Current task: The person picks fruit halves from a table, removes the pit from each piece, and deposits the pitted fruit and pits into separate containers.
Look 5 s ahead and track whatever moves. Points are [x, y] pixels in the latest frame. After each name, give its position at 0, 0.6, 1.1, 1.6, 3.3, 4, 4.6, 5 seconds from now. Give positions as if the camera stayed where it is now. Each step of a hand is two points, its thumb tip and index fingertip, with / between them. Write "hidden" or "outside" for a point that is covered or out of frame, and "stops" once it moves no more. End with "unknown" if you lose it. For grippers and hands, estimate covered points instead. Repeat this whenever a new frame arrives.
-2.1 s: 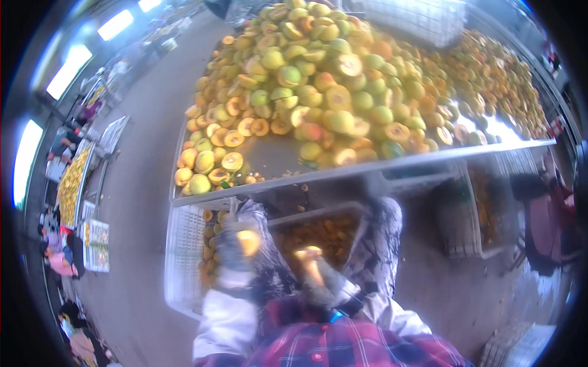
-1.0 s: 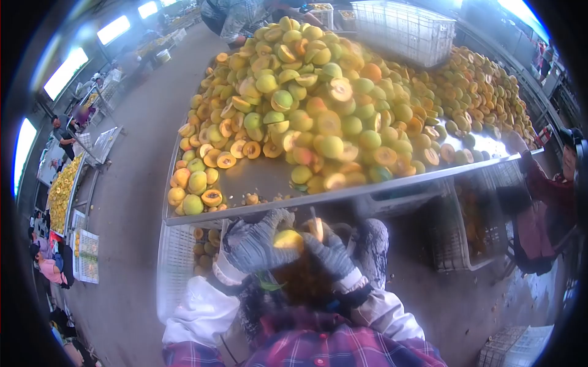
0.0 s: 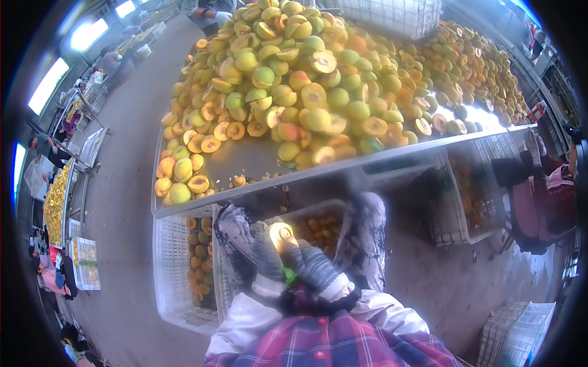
pitting knife: [289, 239] [292, 243] [295, 239] [301, 241] [295, 262] [288, 251] [293, 265] [284, 269]
yellow peach half: [280, 234] [293, 235] [293, 230] [300, 230] hidden hidden hidden hidden
yellow peach half: [210, 144] [210, 144] [210, 144] [210, 144] [210, 144] [214, 153] [262, 235] [277, 237]
green leaf: [289, 274] [308, 278] [298, 256] [310, 254] [277, 283] [271, 266] [291, 291] [310, 284]
left hand: [289, 237]/[273, 221] [287, 229]/[283, 220] [281, 207]/[298, 209] [285, 202]/[300, 209] [159, 244]/[148, 241] [215, 146]/[214, 147] [241, 224]/[262, 216] [260, 220]/[290, 220]
right hand: [290, 255]/[286, 241] [304, 247]/[290, 249] [298, 253]/[292, 243] [310, 247]/[297, 248] [303, 268]/[303, 274] [292, 252]/[289, 261] [303, 286]/[290, 270] [295, 289]/[284, 277]

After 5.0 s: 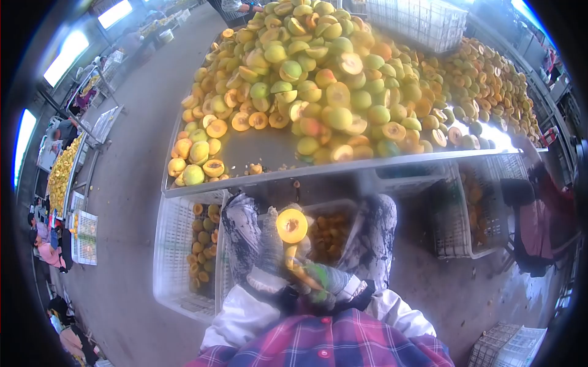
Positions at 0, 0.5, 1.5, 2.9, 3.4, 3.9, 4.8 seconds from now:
pitting knife: [292, 261] [301, 272] [306, 242] [306, 238] [305, 251] [305, 243] [307, 236]
yellow peach half: [291, 226] [292, 231] [304, 233] [307, 229] [304, 238] [298, 233] [303, 228]
green leaf: [317, 278] [318, 310] hidden hidden hidden hidden hidden
left hand: [275, 207]/[306, 211] [276, 214]/[293, 218] [290, 225]/[299, 223] [299, 223]/[296, 216] [296, 211]/[306, 225] [281, 210]/[297, 219] [284, 216]/[297, 214]
right hand: [301, 282]/[291, 268] [311, 282]/[298, 277] [300, 264]/[307, 237] [305, 256]/[299, 242] [322, 248]/[317, 245] [304, 248]/[306, 242] [307, 250]/[305, 236]

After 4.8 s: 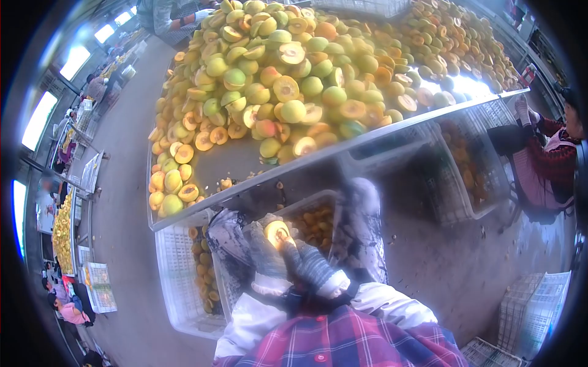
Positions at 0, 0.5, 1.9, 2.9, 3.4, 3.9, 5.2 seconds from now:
pitting knife: [286, 239] [286, 244] [279, 244] [285, 262] [279, 295] [293, 260] [287, 250]
yellow peach half: [277, 233] [278, 237] [274, 235] [276, 246] [255, 244] hidden hidden
yellow peach half: [184, 153] [184, 153] [184, 153] [184, 153] [184, 153] [184, 153] [202, 180]
left hand: [255, 225]/[268, 220] [264, 224]/[276, 220] [255, 200]/[274, 219] [256, 222]/[275, 225] [233, 227]/[255, 225] [181, 264]/[175, 266] [206, 175]/[207, 167]
right hand: [289, 253]/[284, 239] [289, 258]/[284, 242] [283, 263]/[274, 242] [286, 275]/[287, 260] [282, 302]/[272, 290] [291, 268]/[290, 271] [292, 260]/[283, 254]

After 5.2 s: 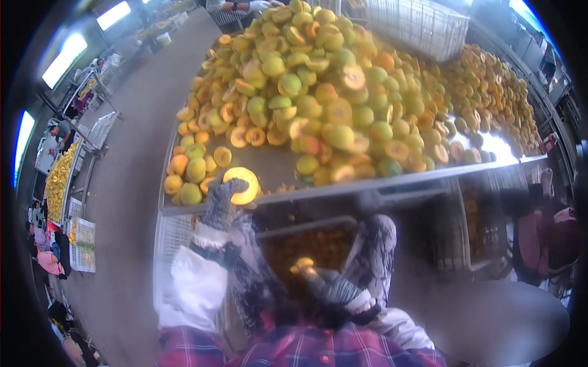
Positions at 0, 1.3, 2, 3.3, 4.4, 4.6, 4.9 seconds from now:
pitting knife: [306, 270] [303, 265] [311, 270] [309, 261] [298, 251] [299, 253] [303, 256]
yellow peach half: [241, 185] [302, 258] [311, 252] hidden hidden hidden hidden
yellow peach half: [222, 156] [222, 156] [222, 156] [245, 176] [302, 254] [304, 252] [307, 250]
left hand: [249, 182]/[248, 172] [278, 235]/[306, 244] [298, 224]/[316, 233] [248, 174]/[251, 168] [295, 241]/[279, 229] stops
right hand: [309, 280]/[300, 272] [304, 276]/[299, 265] [321, 261]/[307, 273] [308, 265]/[302, 260] [292, 270]/[293, 251] [294, 263]/[292, 254] [299, 265]/[298, 254]

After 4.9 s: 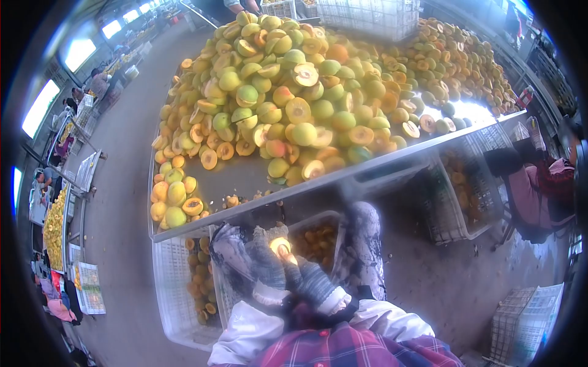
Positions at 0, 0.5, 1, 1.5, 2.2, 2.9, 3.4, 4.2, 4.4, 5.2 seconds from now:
pitting knife: [288, 256] [294, 260] [293, 255] [292, 272] [289, 281] [281, 252] [272, 255] [274, 257] [271, 254] [270, 244]
yellow peach half: [280, 247] [296, 251] [297, 246] [296, 261] hidden hidden hidden hidden hidden hidden
yellow peach half: [209, 159] [209, 159] [209, 159] [209, 159] [209, 159] [231, 232] [260, 254] [271, 253] [268, 246] [270, 242]
left hand: [274, 238]/[259, 231] [285, 228]/[288, 226] [293, 235]/[284, 225] [285, 248]/[281, 232] [201, 156]/[189, 151] [220, 219]/[231, 213] [254, 243]/[253, 238] [249, 236]/[261, 233] [248, 230]/[266, 230] [260, 232]/[282, 236]
right hand: [285, 265]/[283, 255] [293, 267]/[285, 266] [294, 269]/[287, 264] [296, 279]/[289, 280] [289, 280]/[285, 282] [283, 257]/[278, 249] [272, 266]/[271, 253] [277, 267]/[270, 262] [274, 270]/[265, 264] [267, 256]/[263, 256]

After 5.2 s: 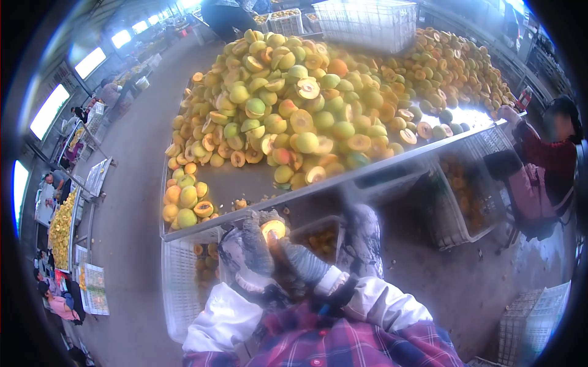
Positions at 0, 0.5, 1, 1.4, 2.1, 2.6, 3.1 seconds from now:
pitting knife: [275, 241] [277, 245] [284, 263] [294, 263] [298, 272] [284, 247] [282, 245]
yellow peach half: [273, 231] [275, 236] [282, 248] [214, 268] hidden hidden hidden
yellow peach half: [238, 159] [238, 159] [238, 159] [238, 159] [242, 164] [247, 223] [273, 239]
left hand: [264, 221]/[284, 228] [262, 221]/[266, 209] [265, 238]/[279, 224] [201, 252]/[208, 256] [243, 157]/[233, 154] [225, 202]/[248, 203] [254, 223]/[249, 218]
right hand: [271, 251]/[268, 252] [279, 254]/[277, 251] [288, 255]/[279, 263] [292, 284]/[287, 284] [293, 270]/[291, 270] [285, 250]/[279, 244] [285, 264]/[284, 243]

